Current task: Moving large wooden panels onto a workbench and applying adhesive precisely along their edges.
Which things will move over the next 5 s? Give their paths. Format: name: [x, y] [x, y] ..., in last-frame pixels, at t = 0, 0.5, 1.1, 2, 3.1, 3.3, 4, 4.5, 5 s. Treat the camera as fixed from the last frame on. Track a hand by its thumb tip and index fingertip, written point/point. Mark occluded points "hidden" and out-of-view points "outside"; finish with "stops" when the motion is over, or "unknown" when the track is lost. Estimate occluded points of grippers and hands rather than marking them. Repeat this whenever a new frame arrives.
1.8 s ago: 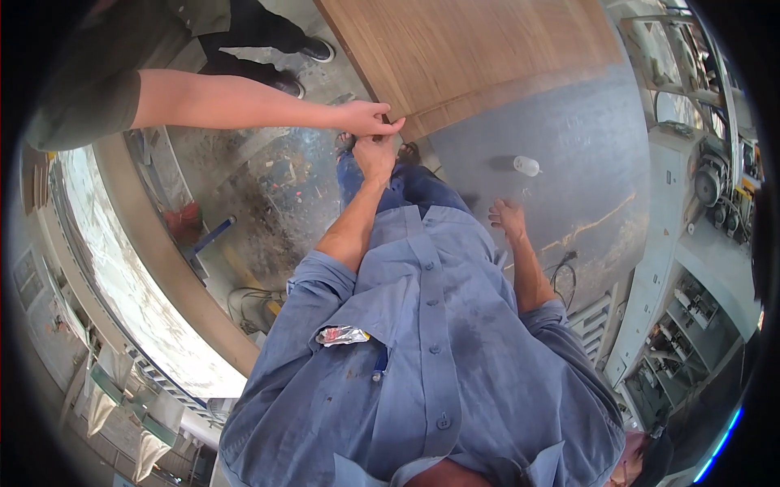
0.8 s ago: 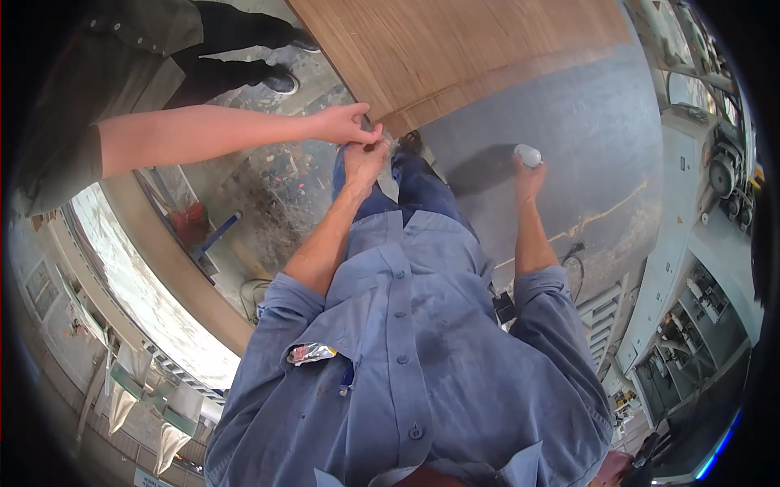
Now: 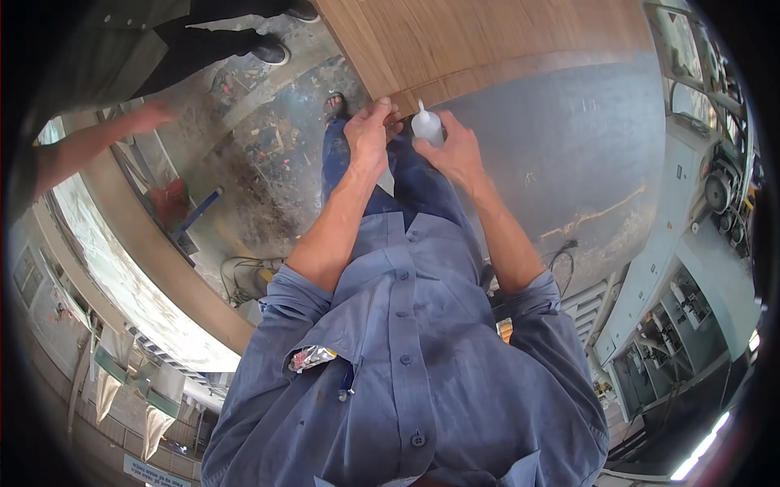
small white plastic glue bottle: [427, 127] [417, 123] [425, 117] [428, 114] [424, 104] [424, 102] [415, 102] [431, 99] [458, 92]
right hand: [420, 141]/[433, 119] [417, 141]/[428, 119] [428, 136]/[438, 111] [430, 132]/[440, 108] [437, 115]/[433, 89] [440, 115]/[436, 89] [436, 108]/[429, 88] [452, 109]/[447, 89] [477, 104]/[475, 85]

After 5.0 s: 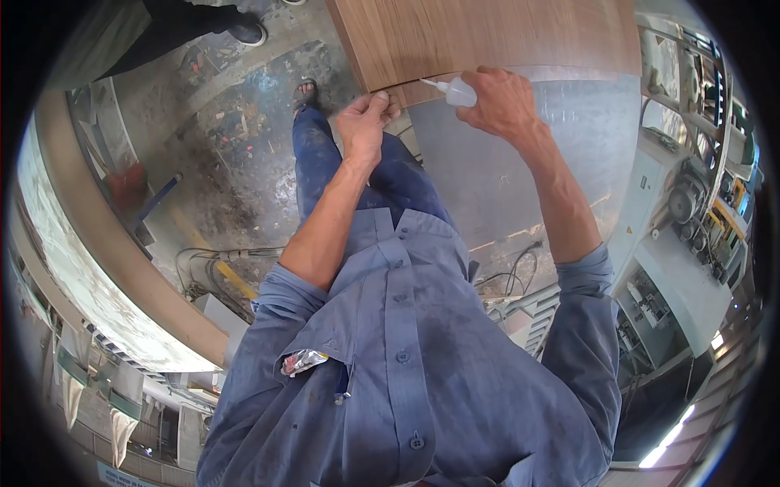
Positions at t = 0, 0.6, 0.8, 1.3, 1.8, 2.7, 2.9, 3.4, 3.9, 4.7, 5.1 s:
small white plastic glue bottle: [458, 93] [476, 95] [495, 109] [517, 178] stops
left hand: [383, 93]/[390, 96] [379, 94]/[385, 94] [376, 92]/[383, 90] [393, 77]/[404, 75] [392, 64]/[402, 68] [362, 80]/[373, 77] [359, 83]/[369, 81] [211, 118]/[217, 114] [190, 154]/[196, 152] [245, 100]/[245, 92] [224, 140]/[222, 146]
right hand: [473, 106]/[472, 87] [482, 111]/[484, 87] [483, 126]/[496, 102] [508, 172]/[523, 176] [498, 175]/[517, 183] [391, 157]/[397, 148] [386, 128]/[391, 118] [413, 86]/[421, 76] [415, 73]/[417, 65] [481, 67]/[474, 63] [453, 76]/[451, 70]

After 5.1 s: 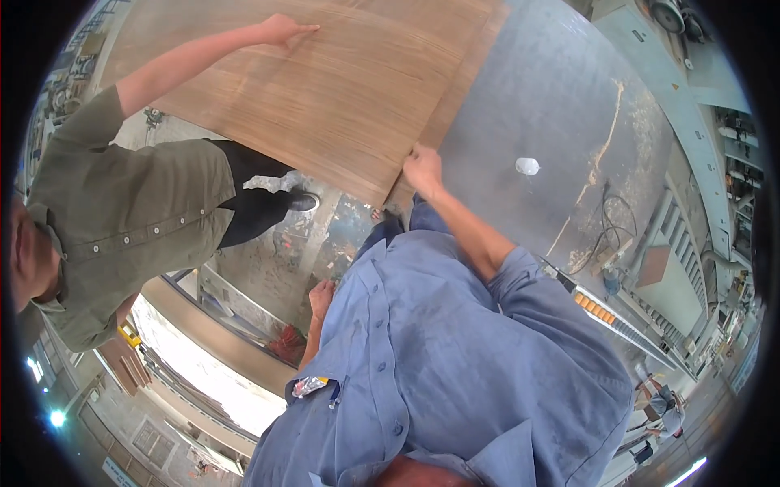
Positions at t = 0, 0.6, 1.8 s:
left hand: [333, 283]/[335, 287] [317, 281]/[323, 278] [313, 275]/[317, 278]
right hand: [413, 157]/[412, 153] [407, 155]/[407, 156] [434, 95]/[434, 103]

